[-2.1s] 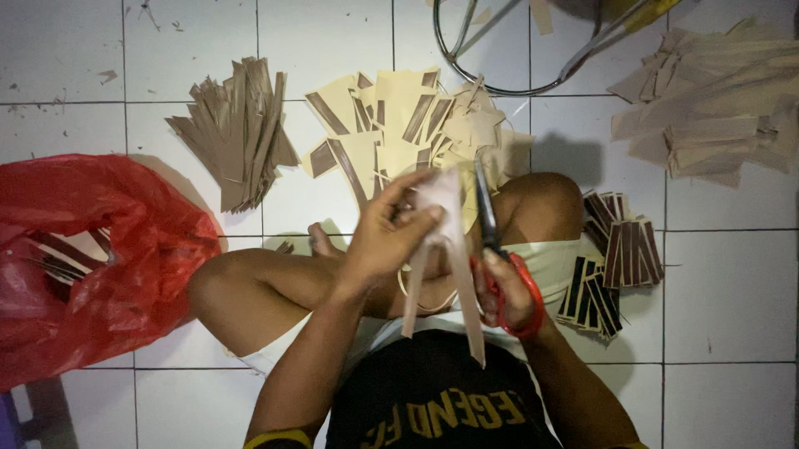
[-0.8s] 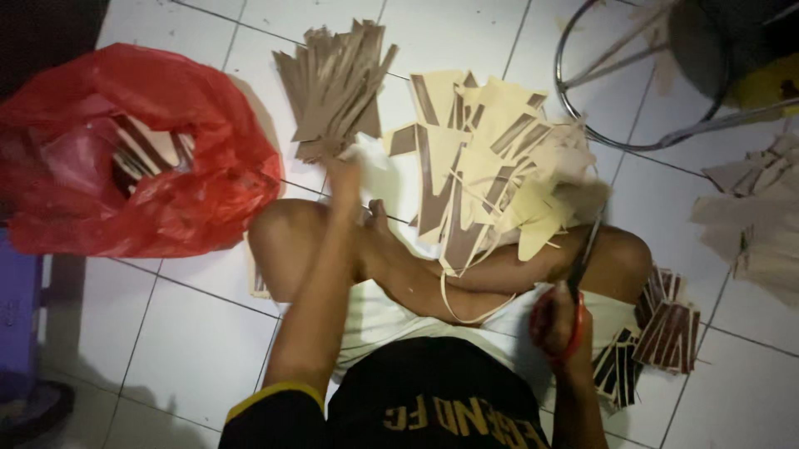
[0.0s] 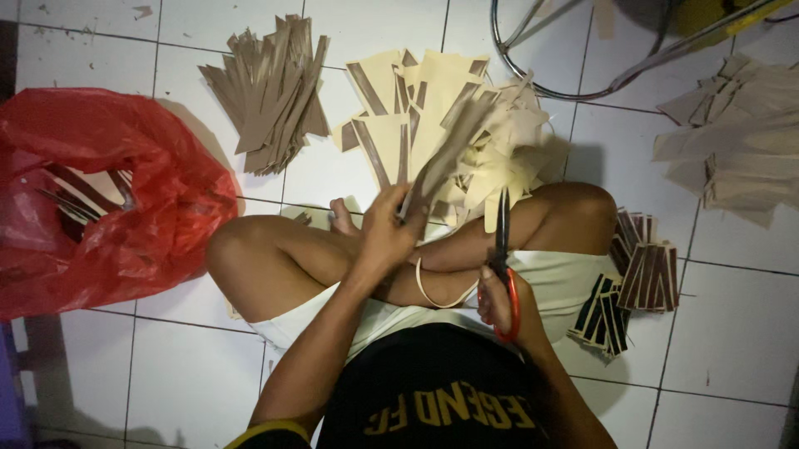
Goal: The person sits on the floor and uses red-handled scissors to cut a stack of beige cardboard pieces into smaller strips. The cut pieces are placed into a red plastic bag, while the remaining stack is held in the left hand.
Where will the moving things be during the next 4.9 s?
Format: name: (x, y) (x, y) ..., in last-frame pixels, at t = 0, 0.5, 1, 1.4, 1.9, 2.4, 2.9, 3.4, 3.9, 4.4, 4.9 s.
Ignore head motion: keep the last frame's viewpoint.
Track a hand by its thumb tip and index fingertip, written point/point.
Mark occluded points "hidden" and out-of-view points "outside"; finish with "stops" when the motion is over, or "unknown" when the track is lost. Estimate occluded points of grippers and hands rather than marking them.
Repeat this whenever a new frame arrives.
red-handled scissors: (502, 266) (473, 278) (479, 281) (480, 270) (480, 275) (487, 283) (488, 270) (493, 268) (496, 260) (494, 257) (504, 255)
beige sheet with brown Y shape: (443, 156) (403, 132) (409, 131) (416, 140) (399, 129) (415, 140) (425, 165) (434, 202) (442, 222) (445, 250) (438, 263)
left hand: (424, 203)/(420, 180) (437, 187)/(424, 159) (441, 188)/(421, 156) (442, 187)/(424, 167) (434, 179)/(417, 156) (438, 187)/(430, 161) (447, 202)/(441, 200) (455, 208)/(438, 203) (466, 211)/(450, 196) (463, 207)/(455, 191) (458, 233)/(445, 216)
right hand: (487, 271)/(484, 294) (462, 290)/(460, 309) (479, 300)/(470, 317) (477, 287)/(468, 305) (475, 289)/(473, 310) (481, 295)/(476, 313) (480, 286)/(479, 308) (488, 283)/(469, 306) (485, 270)/(463, 286) (483, 270)/(467, 291) (491, 266)/(481, 280)

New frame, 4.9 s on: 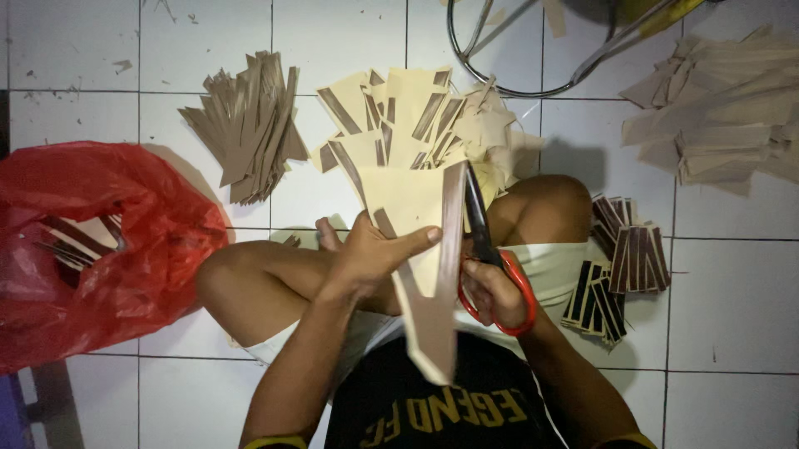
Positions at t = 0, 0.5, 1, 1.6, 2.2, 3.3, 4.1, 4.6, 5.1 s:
red-handled scissors: (487, 253) (491, 275) (486, 275) (512, 241) (452, 277) (460, 275) (460, 272) (463, 277) (461, 279)
beige sheet with brown Y shape: (422, 268) (365, 286) (344, 248) (368, 244) (303, 145) (377, 117) (414, 152) (420, 182) (411, 182)
left hand: (438, 237)/(426, 222) (390, 263)/(389, 240) (352, 211)/(374, 203) (421, 272)/(412, 233) (394, 176)/(377, 162) (410, 199)/(402, 183) (421, 211)/(421, 180) (418, 203)/(409, 200) (397, 191)/(393, 180)
right hand: (476, 265)/(468, 280) (487, 294)/(487, 302) (478, 294)/(488, 310) (479, 241)/(469, 238) (441, 292)/(440, 297) (451, 292)/(465, 315) (447, 289)/(451, 309) (451, 296)/(446, 305) (449, 288)/(448, 304)

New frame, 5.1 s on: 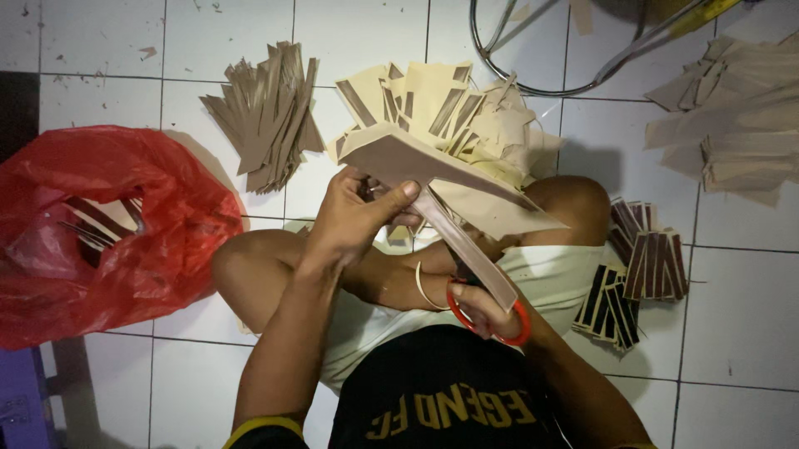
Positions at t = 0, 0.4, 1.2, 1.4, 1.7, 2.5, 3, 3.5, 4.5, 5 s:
red-handled scissors: (472, 277) (474, 274) (489, 277) (492, 278) (485, 277) (489, 275) (486, 277) (485, 282) (480, 271) (483, 266)
beige sheet with brown Y shape: (427, 177) (430, 185) (445, 199) (455, 199) (457, 195) (462, 192) (455, 197) (464, 203) (464, 259) (476, 280)
left hand: (412, 186)/(408, 174) (399, 177)/(398, 164) (404, 200)/(412, 184) (417, 214)/(423, 199) (428, 200)/(430, 186) (429, 200)/(429, 187) (432, 202)/(435, 178) (444, 215)/(428, 168) (438, 188)/(432, 170) (449, 201)/(447, 193)
right hand: (459, 286)/(457, 302) (463, 291)/(472, 311) (478, 295)/(491, 312) (485, 300)/(502, 317) (478, 298)/(484, 312) (480, 294)/(493, 310) (477, 297)/(486, 314) (469, 290)/(459, 306) (466, 284)/(448, 287) (468, 284)/(450, 288)

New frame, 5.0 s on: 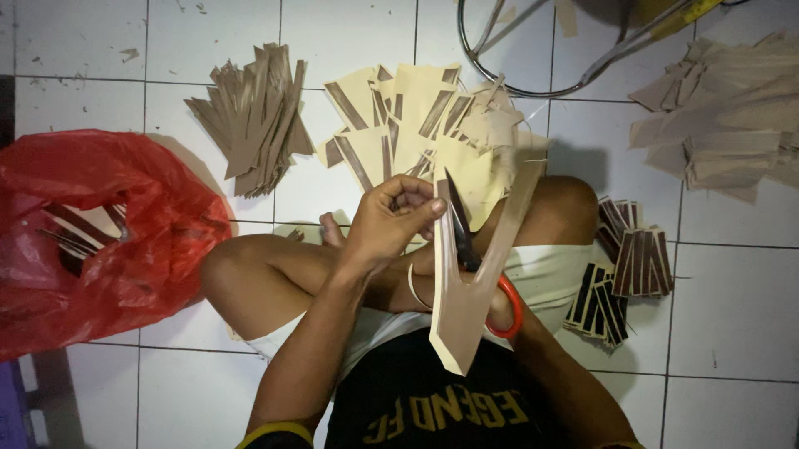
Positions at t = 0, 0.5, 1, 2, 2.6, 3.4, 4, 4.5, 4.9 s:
red-handled scissors: (474, 267) (492, 268) (504, 263) (465, 266) (470, 274) (466, 278) (471, 277) (468, 270) (463, 273)
beige sheet with brown Y shape: (468, 281) (399, 299) (402, 166) (377, 115) (385, 130) (396, 189) (407, 214) stops
left hand: (441, 202)/(438, 195) (443, 237)/(453, 228) (333, 155)/(315, 136) (426, 187)/(420, 164) (420, 188)/(411, 151) (404, 182)/(404, 164) (416, 198)/(416, 172) (417, 191)/(410, 158) (415, 201)/(408, 163)
right hand: (460, 284)/(442, 289) (490, 294)/(478, 283) (489, 273)/(493, 287) (454, 281)/(447, 285) (455, 288)/(457, 301) (456, 297)/(460, 308) (463, 300)/(469, 313) (452, 280)/(455, 298) (451, 284)/(449, 312)

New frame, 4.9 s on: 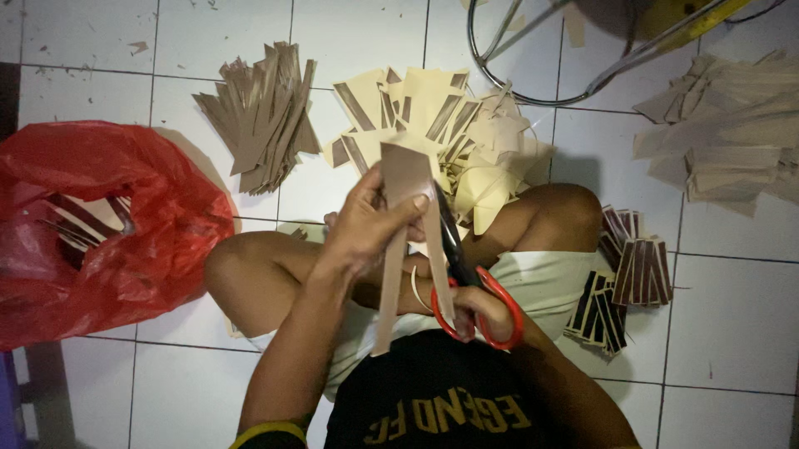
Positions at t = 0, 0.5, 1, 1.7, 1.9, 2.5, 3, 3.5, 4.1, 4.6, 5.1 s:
red-handled scissors: (466, 277) (472, 273) (466, 268) (473, 268) (475, 271) (537, 267) (517, 274) (501, 280) (497, 282) (474, 256) (477, 250)
beige sheet with brown Y shape: (412, 218) (422, 232) (420, 246) (409, 268) (405, 270) (258, 122) stops
beige sheet with brown Y shape: (365, 150) (365, 150) (365, 150) (365, 150) (365, 150) (365, 150) (365, 150) (359, 165) (338, 150) (386, 142) (401, 138)
left hand: (422, 203)/(416, 165) (436, 218)/(428, 177) (432, 206)/(430, 199) (438, 235)/(435, 242) (437, 238)/(430, 247) (242, 142)/(223, 127) (387, 185)/(351, 164) (392, 200)/(361, 190) (394, 161)/(390, 167) (440, 178)/(437, 185) (447, 179)/(444, 183)
right hand: (454, 288)/(451, 315) (459, 284)/(453, 309) (451, 283)/(451, 296) (461, 287)/(459, 279) (461, 288)/(462, 290) (518, 271)/(519, 290) (499, 277)/(503, 293) (484, 287)/(488, 297) (480, 292)/(479, 294) (458, 265)/(456, 261) (464, 258)/(457, 277)

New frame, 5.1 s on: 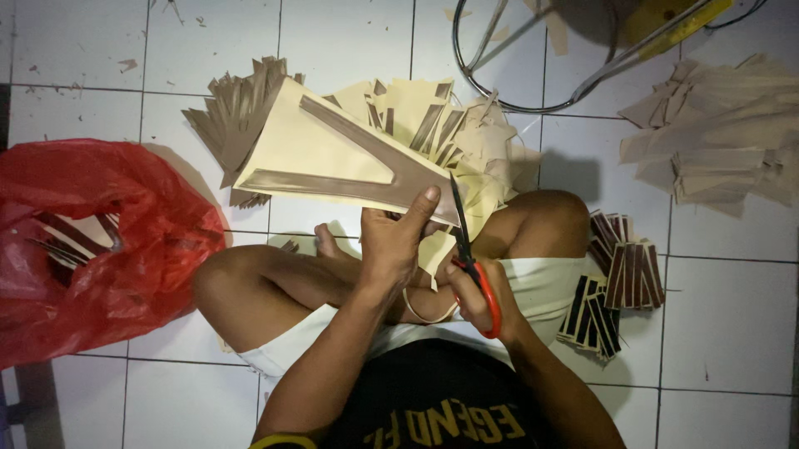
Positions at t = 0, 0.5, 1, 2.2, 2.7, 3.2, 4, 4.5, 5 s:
red-handled scissors: (467, 258) (472, 269) (467, 279) (470, 264) (476, 260) (489, 276) (489, 275) (466, 286) (466, 290)
beige sheet with brown Y shape: (360, 160) (364, 143) (397, 157) (419, 210) (423, 228) (397, 259) (417, 169) (433, 154) (434, 164)
left hand: (433, 189)/(432, 193) (425, 199)/(424, 192) (434, 228)/(437, 215) (440, 218)/(436, 220) (442, 241)/(436, 226) (406, 280)/(406, 248) (406, 243)/(405, 199) (421, 209)/(419, 177) (407, 192)/(407, 176)
right hand: (454, 266)/(448, 286) (455, 280)/(458, 293) (458, 291)/(463, 315) (459, 276)/(450, 301) (462, 270)/(462, 290) (479, 295)/(477, 291) (473, 287)/(476, 299) (457, 305)/(463, 327) (454, 306)/(456, 322)

